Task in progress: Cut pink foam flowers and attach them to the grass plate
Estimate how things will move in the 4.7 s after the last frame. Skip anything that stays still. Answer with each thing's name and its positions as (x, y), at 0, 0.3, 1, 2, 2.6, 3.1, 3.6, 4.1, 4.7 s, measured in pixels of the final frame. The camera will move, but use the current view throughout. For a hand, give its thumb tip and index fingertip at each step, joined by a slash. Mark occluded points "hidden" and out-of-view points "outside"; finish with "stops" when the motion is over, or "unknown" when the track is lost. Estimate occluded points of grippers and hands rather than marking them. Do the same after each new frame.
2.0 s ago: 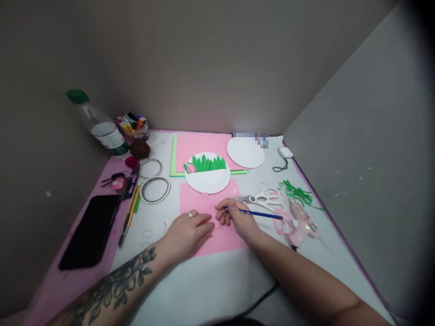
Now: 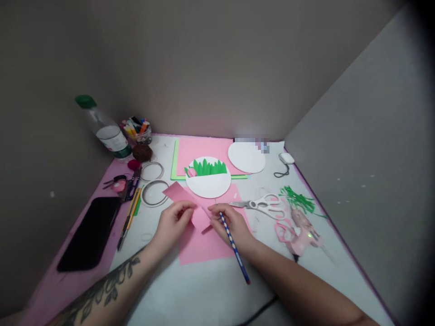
blue patterned pencil: (234, 246) (232, 250) (244, 216) (231, 210) (229, 213) stops
small pink foam strip: (190, 206) (197, 208) (200, 212) (198, 218) stops
left hand: (192, 209)/(196, 207) (195, 212)/(201, 207) (201, 222)/(201, 210) (199, 227)/(200, 207) (196, 223)/(199, 217) (190, 221)/(198, 214) stops
right hand: (214, 220)/(212, 212) (215, 223)/(210, 221) (215, 207)/(215, 208) (206, 210)/(217, 214) (206, 211)/(216, 215) (205, 212)/(215, 216) (204, 212)/(214, 217) stops

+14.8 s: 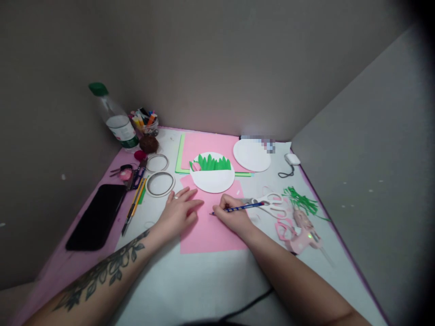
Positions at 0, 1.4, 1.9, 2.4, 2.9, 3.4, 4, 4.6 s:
blue patterned pencil: (239, 208) (230, 210) stops
right hand: (216, 206)/(225, 211) (207, 207)/(217, 212) (207, 205)/(217, 211) (207, 207)/(216, 212) (207, 210)/(217, 213) (207, 210)/(217, 212) (208, 212)/(217, 213) (209, 213)/(219, 215)

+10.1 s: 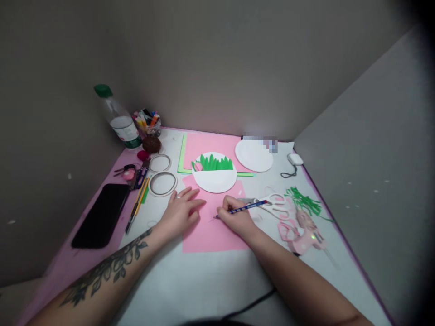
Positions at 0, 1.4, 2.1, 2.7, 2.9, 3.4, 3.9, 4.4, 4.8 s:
blue patterned pencil: (242, 209) (235, 208) (235, 208) (241, 215) (230, 218) (231, 219) (218, 221) (182, 231) (182, 231)
small pink foam strip: (205, 209) (205, 209) (205, 209) (204, 209) (206, 211) (207, 206) (183, 181) stops
left hand: (194, 212)/(205, 203) (194, 212)/(205, 203) (194, 212)/(205, 203) (188, 204)/(199, 201) (189, 207)/(201, 205) (200, 212)/(205, 203) (184, 196)/(188, 192) (176, 191)/(183, 186) (182, 194)/(186, 187)
right hand: (220, 207)/(229, 212) (212, 204)/(221, 209) (214, 204)/(223, 209) (221, 201)/(221, 204) (215, 219)/(211, 208) (218, 206)/(214, 208) (213, 211)/(203, 199) (277, 206)/(269, 203) (280, 216)/(274, 207)

